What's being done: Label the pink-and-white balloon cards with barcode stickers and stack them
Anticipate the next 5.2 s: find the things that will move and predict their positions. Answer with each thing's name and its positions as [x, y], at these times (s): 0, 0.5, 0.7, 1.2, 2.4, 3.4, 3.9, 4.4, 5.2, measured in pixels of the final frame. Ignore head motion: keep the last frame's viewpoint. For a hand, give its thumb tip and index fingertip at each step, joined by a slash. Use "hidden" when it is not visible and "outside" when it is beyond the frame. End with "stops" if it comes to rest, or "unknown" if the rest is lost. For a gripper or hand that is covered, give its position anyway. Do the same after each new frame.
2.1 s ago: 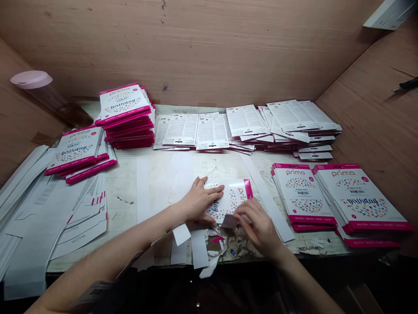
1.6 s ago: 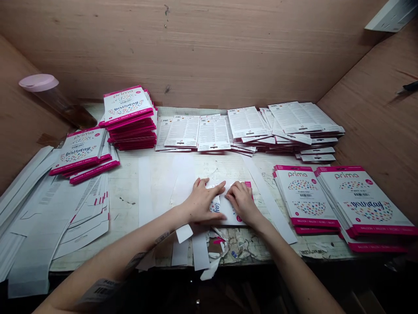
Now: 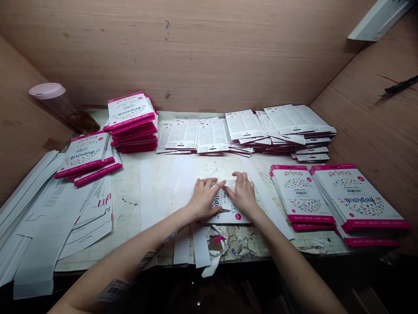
bundle of pink-and-white balloon cards: [225, 201] [226, 200] [265, 195] [297, 190] [305, 193] stops
bundle of pink-and-white balloon cards: [244, 125] [244, 125] [244, 125] [244, 125] [243, 112] [246, 199] [248, 194] [250, 198] [247, 198]
white paper strip: [227, 202] [230, 198] [266, 190] hidden hidden hidden hidden hidden hidden
barcode sticker: [227, 197] [229, 196] [257, 189] hidden hidden hidden [302, 186] stops
left hand: [222, 210]/[224, 183] [233, 183]/[223, 178] [246, 183]/[236, 176] [214, 187]/[211, 180] [210, 200]/[212, 195] [223, 199]/[222, 193] [223, 202]/[224, 191] [225, 199]/[228, 189] [220, 199]/[220, 194]
right hand: [226, 188]/[233, 177] [246, 220]/[266, 206] [284, 206]/[288, 194] [299, 193]/[304, 186] [261, 127]/[251, 120] [251, 150]/[252, 135] [255, 147]/[246, 138] [298, 234]/[289, 177] [259, 206]/[264, 201]

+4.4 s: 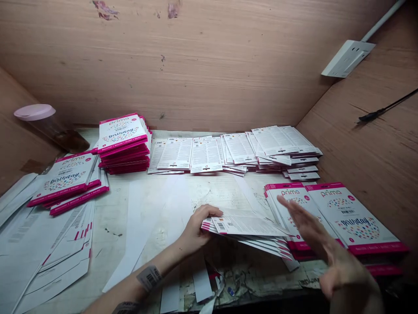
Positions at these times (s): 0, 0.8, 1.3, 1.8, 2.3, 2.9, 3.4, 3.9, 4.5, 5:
bundle of pink-and-white balloon cards: [245, 229] [241, 227] [191, 223] [186, 224] [186, 223] [188, 229] [188, 226] [186, 226] [187, 226] [191, 226]
white paper strip: [201, 279] [201, 279] [201, 279] [201, 279] [193, 276] [192, 287] [183, 268] [188, 239] [185, 241] [184, 242]
barcode sticker: [150, 277] [150, 277] [150, 277] [150, 277] [150, 277] [150, 277] [150, 277] [150, 277] [150, 277] outside
left hand: [219, 228]/[222, 216] [214, 227]/[213, 221] [178, 231]/[170, 216] [183, 259]/[183, 221] [189, 257]/[183, 219] [188, 251]/[188, 214] [181, 233]/[188, 212] [180, 226]/[184, 201] [189, 228]/[182, 199] [180, 215]/[175, 206]
right hand: [297, 274]/[283, 205] [256, 235]/[259, 228] [213, 218]/[220, 203] [204, 211]/[210, 196] [177, 187]/[181, 183] [189, 246]/[184, 244] [192, 242]/[193, 245] [190, 213]/[192, 216] [189, 214]/[191, 215] outside

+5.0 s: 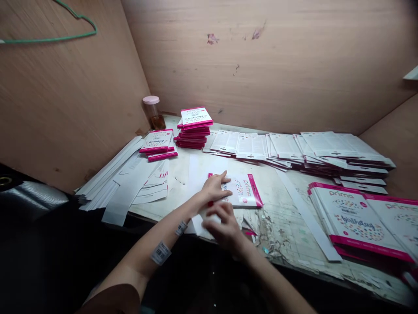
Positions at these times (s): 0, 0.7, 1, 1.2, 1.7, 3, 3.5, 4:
bundle of pink-and-white balloon cards: [235, 190] [232, 190] [231, 189] [231, 190] [226, 183] [261, 210] [308, 214] [378, 218]
white paper strip: [235, 191] [233, 193] [233, 192] [233, 191] [230, 179] [258, 204] [292, 216] [375, 224]
barcode sticker: [205, 218] [230, 185] [232, 185] [234, 186] [227, 174] [257, 197] [313, 209] [366, 220]
left hand: [229, 179]/[222, 175] [230, 193]/[228, 169] [227, 191]/[226, 169] [226, 185]/[228, 173] [223, 166]/[220, 165] [245, 190]/[240, 181] unknown
right hand: [203, 225]/[200, 230] [230, 183]/[235, 183] [230, 177]/[237, 169] [233, 192]/[240, 179] [259, 198]/[271, 188] [286, 219]/[285, 199] [305, 241]/[309, 218] [398, 247]/[417, 247]

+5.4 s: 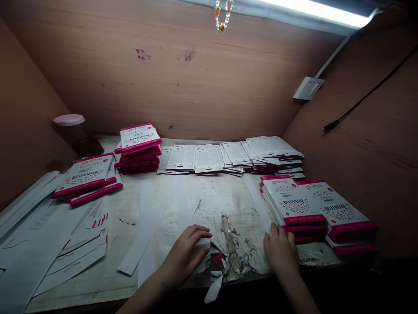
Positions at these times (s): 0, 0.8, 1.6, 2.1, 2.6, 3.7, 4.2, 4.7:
bundle of pink-and-white balloon cards: [180, 158] [180, 158] [178, 155] [206, 162] [228, 220] [230, 201] [220, 208] [208, 225]
white paper strip: [261, 205] [212, 243] [212, 267] stops
left hand: [206, 247]/[212, 239] [211, 258]/[218, 234] unknown
right hand: [268, 233]/[270, 224] [216, 261]/[213, 250] [179, 165]/[174, 159] [228, 175]/[221, 170] [243, 225]/[239, 214] unknown

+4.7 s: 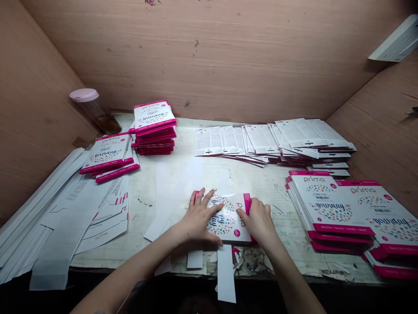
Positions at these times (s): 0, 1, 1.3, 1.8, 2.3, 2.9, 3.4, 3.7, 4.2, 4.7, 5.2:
bundle of pink-and-white balloon cards: [222, 216] [225, 226] [223, 229] [221, 230] [222, 228] [219, 244] [221, 238] [221, 238] [221, 236] [223, 238] [293, 292]
white paper strip: [225, 266] [225, 272] [227, 225] [226, 222] [226, 223] [226, 220] [226, 219] [225, 220] [226, 218] [228, 218] [229, 208]
barcode sticker: hidden hidden hidden [143, 287] [143, 287] [152, 286] [227, 223] [224, 213] [225, 212] [233, 215] [231, 206]
left hand: [222, 249]/[224, 207] [221, 246]/[226, 204] [219, 217]/[228, 205] [219, 214]/[227, 206] [225, 222]/[227, 204] [227, 226]/[226, 196] [222, 222]/[226, 196] [227, 227]/[226, 195] [228, 228]/[226, 194] [227, 219]/[228, 196] [236, 188]/[222, 186]
right hand: [240, 205]/[246, 199] [229, 296]/[225, 282] [230, 217]/[234, 222] [224, 212]/[228, 212] [224, 210]/[227, 212] [159, 295]/[154, 285] [228, 224]/[230, 224] [224, 207]/[227, 207] [225, 198]/[232, 189] [232, 242]/[233, 220] [254, 241]/[279, 225]

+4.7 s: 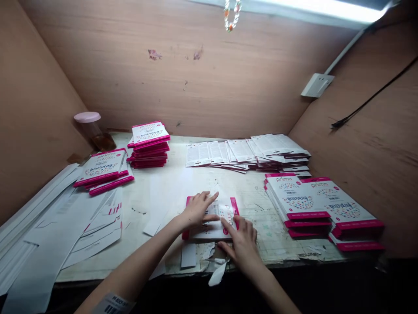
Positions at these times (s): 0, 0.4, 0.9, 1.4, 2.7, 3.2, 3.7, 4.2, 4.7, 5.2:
bundle of pink-and-white balloon cards: [212, 218] [248, 212] [376, 197] [296, 192] [288, 190] stops
bundle of pink-and-white balloon cards: [209, 154] [209, 154] [209, 154] [209, 154] [206, 151] [256, 171] [246, 229] [262, 244] [272, 212] [199, 203]
white paper strip: [219, 218] [219, 204] [350, 189] hidden hidden hidden hidden hidden hidden hidden
white paper strip: [189, 253] [189, 253] [189, 253] [189, 253] [189, 253] [189, 253] [189, 253] [189, 253] [194, 212] [194, 248]
white paper strip: [162, 213] [162, 213] [162, 213] [162, 213] [162, 213] [162, 213] [162, 213] [198, 198] [203, 213] [208, 239]
barcode sticker: [222, 214] [218, 200] [351, 186] [290, 190] [286, 190] stops
left hand: [217, 218]/[217, 198] [221, 184]/[211, 185] [205, 221]/[205, 210] [181, 224]/[186, 216] [194, 234]/[190, 211] [204, 214]/[180, 187] [218, 227]/[206, 201] [199, 226]/[188, 202] [208, 257]/[211, 229] [199, 235]/[195, 201]
right hand: [223, 238]/[222, 218] [239, 228]/[257, 211] [367, 190]/[362, 184] [291, 176]/[293, 174] [211, 161]/[203, 154] [257, 190]/[259, 189] [263, 253]/[267, 234] [270, 247]/[270, 243] [282, 210]/[284, 208] [201, 192]/[203, 191]

